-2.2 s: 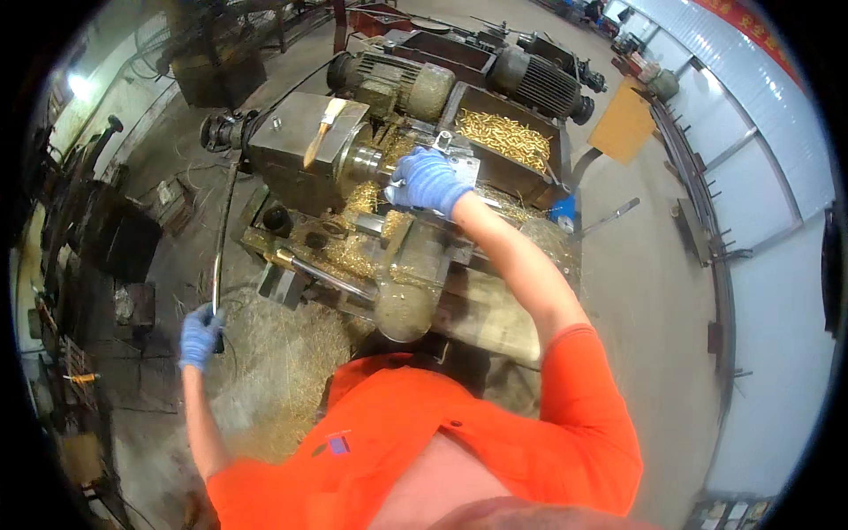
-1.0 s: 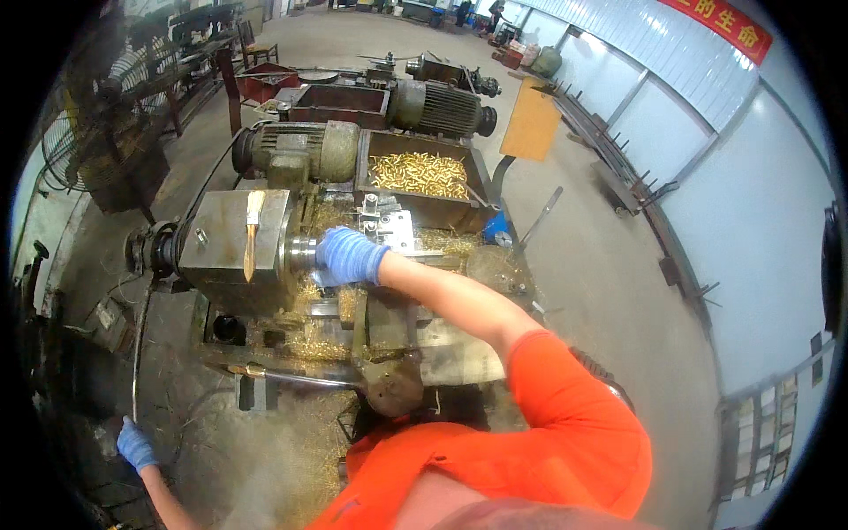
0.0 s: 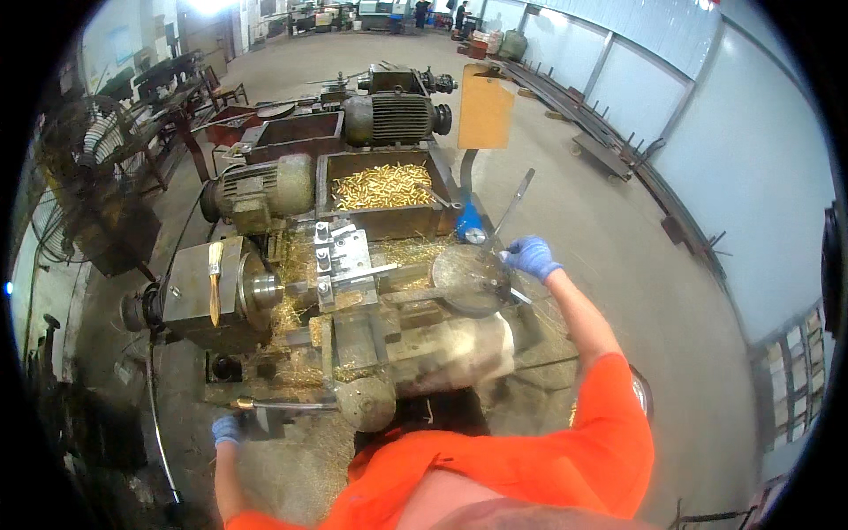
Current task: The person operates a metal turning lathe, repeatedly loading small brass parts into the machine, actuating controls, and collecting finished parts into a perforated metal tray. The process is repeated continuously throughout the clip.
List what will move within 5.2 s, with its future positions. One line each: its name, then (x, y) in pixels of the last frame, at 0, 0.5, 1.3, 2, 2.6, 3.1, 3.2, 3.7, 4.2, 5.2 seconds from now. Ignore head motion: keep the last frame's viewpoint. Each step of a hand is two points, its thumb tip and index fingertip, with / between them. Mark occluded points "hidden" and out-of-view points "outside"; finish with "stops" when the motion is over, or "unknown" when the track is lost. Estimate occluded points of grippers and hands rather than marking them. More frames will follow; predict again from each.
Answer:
brass-tipped cross-slide lever: (285, 404) (291, 404) (270, 407) (270, 406) (281, 422) (290, 452) stops
long flat steel feed lever: (511, 208) (536, 214) (577, 314) (576, 321) (560, 264) (572, 288) (572, 291) (572, 297) (574, 298) (575, 309)
steel tool slide with cutters: (344, 262) (355, 254) (309, 267) (313, 272) (334, 266) (332, 275) (331, 275) (323, 283) (320, 288) (318, 293)
left hand: (245, 424)/(236, 417) (248, 393)/(245, 395) (216, 369)/(221, 374) (220, 366)/(225, 371) (232, 413)/(236, 419) (247, 460)/(253, 466) (246, 461)/(252, 465) (245, 459)/(251, 461) (255, 440)/(248, 439) (272, 430)/(269, 429)
right hand: (504, 259)/(509, 254) (513, 245)/(513, 237) (592, 324)/(601, 324) (589, 335)/(598, 336) (554, 268)/(561, 258) (589, 292)/(595, 287) (591, 296)/(598, 292) (592, 304)/(600, 304) (592, 308)/(600, 306) (592, 319)/(601, 320)

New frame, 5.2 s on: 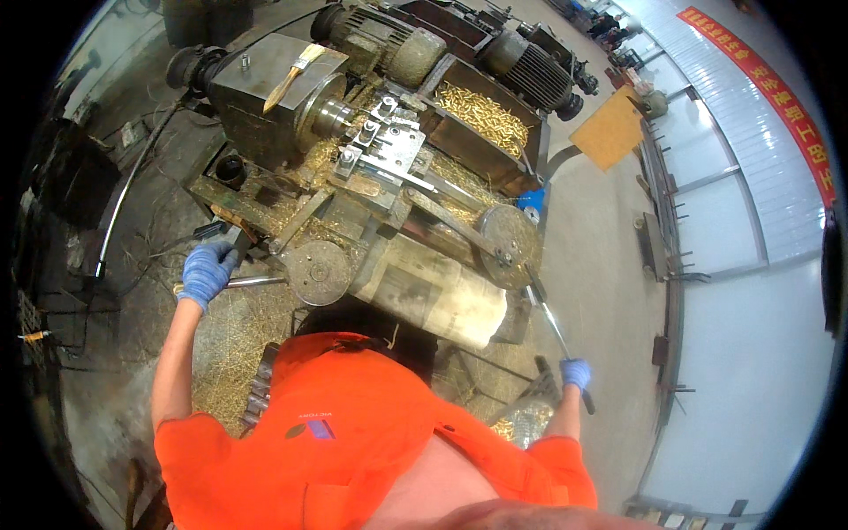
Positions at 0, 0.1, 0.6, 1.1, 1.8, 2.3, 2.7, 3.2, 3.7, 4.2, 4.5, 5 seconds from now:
brass-tipped cross-slide lever: (238, 282) (238, 281) (235, 283) (232, 282) (240, 277) (267, 284) (302, 314) (305, 321) (324, 318) (324, 318) (324, 318) (277, 322)
long flat steel feed lever: (560, 341) (561, 340) (559, 346) (554, 348) (551, 352) (576, 262) (572, 262) (570, 292) (560, 329) stops
steel tool slide with cutters: (388, 148) (389, 147) (389, 147) (386, 145) (387, 142) (397, 155) (385, 172) (375, 171) (356, 168) (367, 160) (363, 159) (377, 160)
left hand: (234, 254)/(231, 252) (234, 253)/(230, 250) (233, 252)/(229, 249) (231, 249)/(228, 249) (206, 248)/(200, 246) (201, 272)/(200, 280) (212, 335)/(214, 351) (218, 354)/(224, 371) (229, 319)/(223, 324) (399, 308)/(410, 292) (289, 274)/(293, 259) (278, 335)/(268, 331)
right hand: (566, 360)/(571, 367) (564, 361)/(570, 367) (560, 366)/(567, 372) (554, 370)/(561, 378) (538, 339)/(554, 338) (565, 258)/(577, 249) (562, 261)/(572, 254) (563, 282)/(567, 284) (548, 315)/(554, 319) (547, 311)/(556, 317) (552, 321)/(562, 323) (575, 352)/(579, 359)

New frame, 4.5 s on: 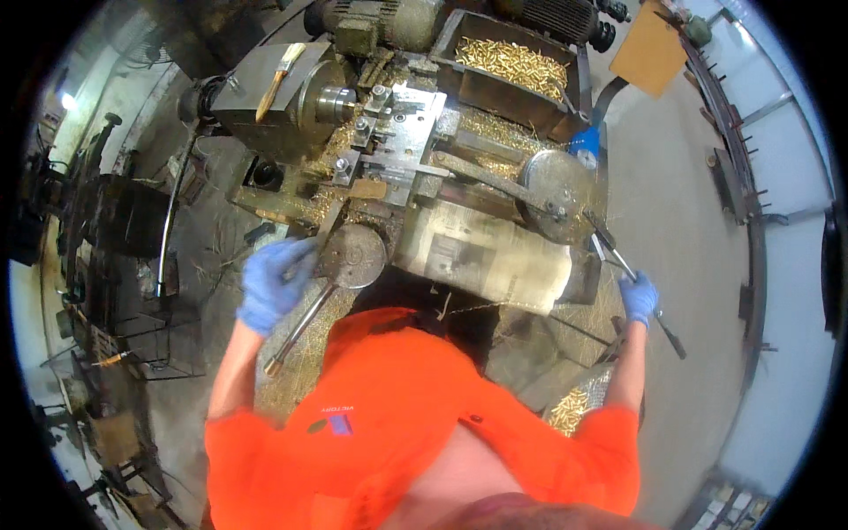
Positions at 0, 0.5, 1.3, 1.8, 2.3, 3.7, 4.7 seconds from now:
brass-tipped cross-slide lever: (301, 327) (314, 308) (315, 307) (317, 307) (318, 306) (291, 247) (289, 229)
long flat steel feed lever: (636, 284) (638, 286) (635, 293) (634, 298) (632, 306) (643, 212) (637, 283)
steel tool slide with cutters: (401, 132) (401, 129) (399, 128) (401, 127) (402, 127) (425, 110) (406, 98)
left hand: (316, 261)/(318, 247) (329, 319)/(321, 316) (327, 314)/(327, 312) (328, 317)/(330, 313) (327, 319)/(329, 313) (254, 209)/(256, 220) (252, 180)/(255, 187)
right hand: (627, 279)/(638, 280) (654, 313)/(659, 321) (647, 323)/(653, 332) (644, 329)/(651, 335) (640, 336)/(645, 344) (630, 212)/(637, 206) (615, 257)/(625, 257)

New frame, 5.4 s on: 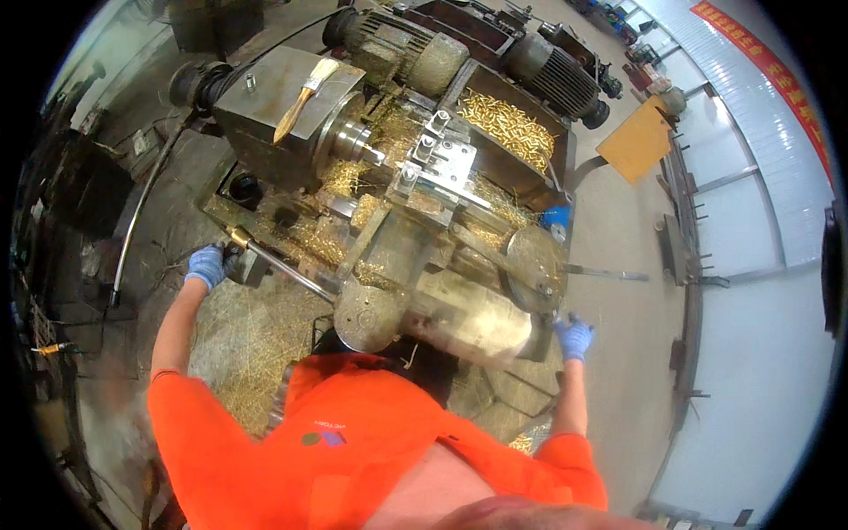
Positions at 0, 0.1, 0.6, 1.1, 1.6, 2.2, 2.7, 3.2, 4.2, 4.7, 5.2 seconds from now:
long curved steel clamping lever: (136, 212) (136, 212) (136, 212) (147, 194) (154, 198) (174, 231) stops
wooden-handled paintbrush: (303, 98) (303, 98) (303, 98) (303, 98) (303, 98) (303, 98) (295, 103) (396, 148) (407, 107) (298, 94) (298, 94)
small brass part: (376, 156) (376, 156) (376, 156) (376, 156) hidden hidden hidden hidden hidden hidden (530, 453)
left hand: (232, 259)/(221, 252) (236, 255)/(224, 253) (237, 263)/(231, 256) (130, 257)/(119, 240) (148, 266)/(135, 266) (246, 151)/(224, 115) (282, 123)/(277, 107) (388, 151)/(384, 142) (402, 112)/(398, 106) (291, 116)/(288, 92) (239, 86)/(243, 66)
right hand: (556, 319)/(572, 314) (550, 328)/(561, 329) (568, 290)/(575, 291) (404, 174)/(417, 152) (354, 173)/(377, 161) (475, 174)/(494, 153) (478, 263)/(488, 253) (484, 289)/(494, 281) (505, 323)/(513, 318) (528, 364)/(533, 363) (524, 450)/(527, 452)

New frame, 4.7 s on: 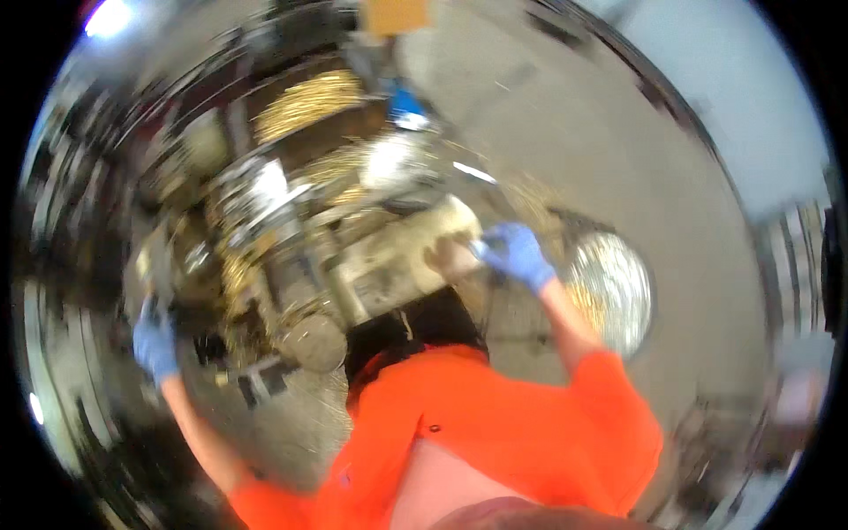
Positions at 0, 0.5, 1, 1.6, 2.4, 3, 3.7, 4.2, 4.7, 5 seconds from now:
long curved steel clamping lever: (186, 420) (186, 420) (186, 420) (186, 420) (186, 420) (186, 420) (175, 427) (171, 433) stops
small brass part: hidden hidden hidden hidden (301, 295) (225, 247) (221, 250) stops
left hand: (166, 295)/(153, 285) (124, 323)/(117, 311) (152, 315)/(142, 303) (258, 304)/(255, 291) (295, 276)/(299, 282) (220, 446)/(221, 449) (213, 468)/(209, 467) (206, 419)/(196, 420) (249, 398)/(245, 394) (214, 364)/(211, 360)
right hand: (481, 248)/(491, 241) (585, 302)/(592, 299) (573, 303)/(582, 300) (507, 275)/(516, 257) (318, 316)/(309, 298) (235, 266)/(240, 244) (233, 269)/(237, 248) (254, 244)/(249, 223) (439, 162)/(445, 149) (471, 140)/(467, 117)

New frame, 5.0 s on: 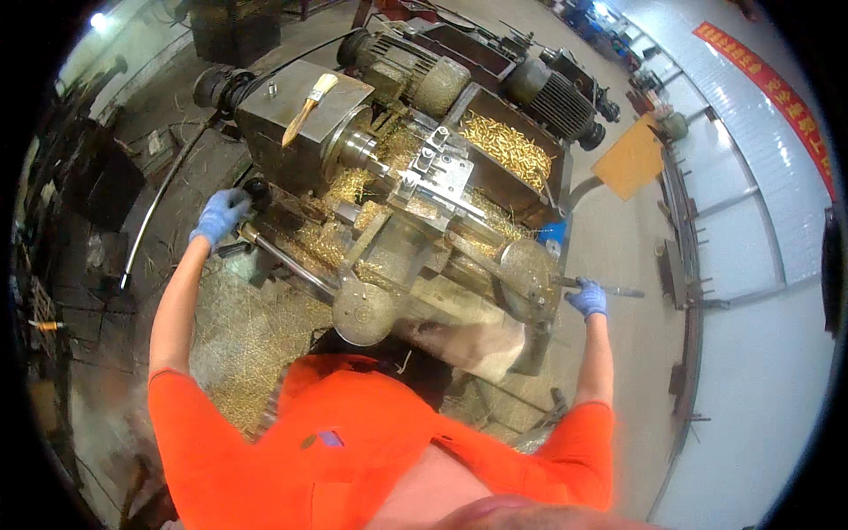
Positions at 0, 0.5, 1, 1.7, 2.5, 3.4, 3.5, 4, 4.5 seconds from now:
brass-tipped cross-slide lever: (288, 261) (283, 261) (274, 259) (278, 258) (265, 300) (260, 312) (257, 311) (255, 309) (264, 308)
long flat steel feed lever: (599, 288) (593, 337) (572, 371) (570, 377) (591, 324) (581, 361) stops
steel tool slide with cutters: (443, 174) (428, 167) (416, 168) (420, 167) (426, 179) (419, 184) (420, 183) stops
left hand: (246, 208)/(247, 202) (256, 196)/(247, 197) (249, 194)/(246, 201) (253, 191)/(248, 197) (219, 267)/(219, 279) (212, 287)/(213, 297) (211, 287)/(212, 296) (217, 282)/(213, 287) (255, 273)/(251, 270)
right hand: (568, 294)/(581, 278) (561, 319)/(573, 319) (578, 403)/(584, 410) (573, 409)/(579, 415) (598, 337)/(607, 336) (588, 379)/(595, 381) (587, 378)/(595, 382) stops

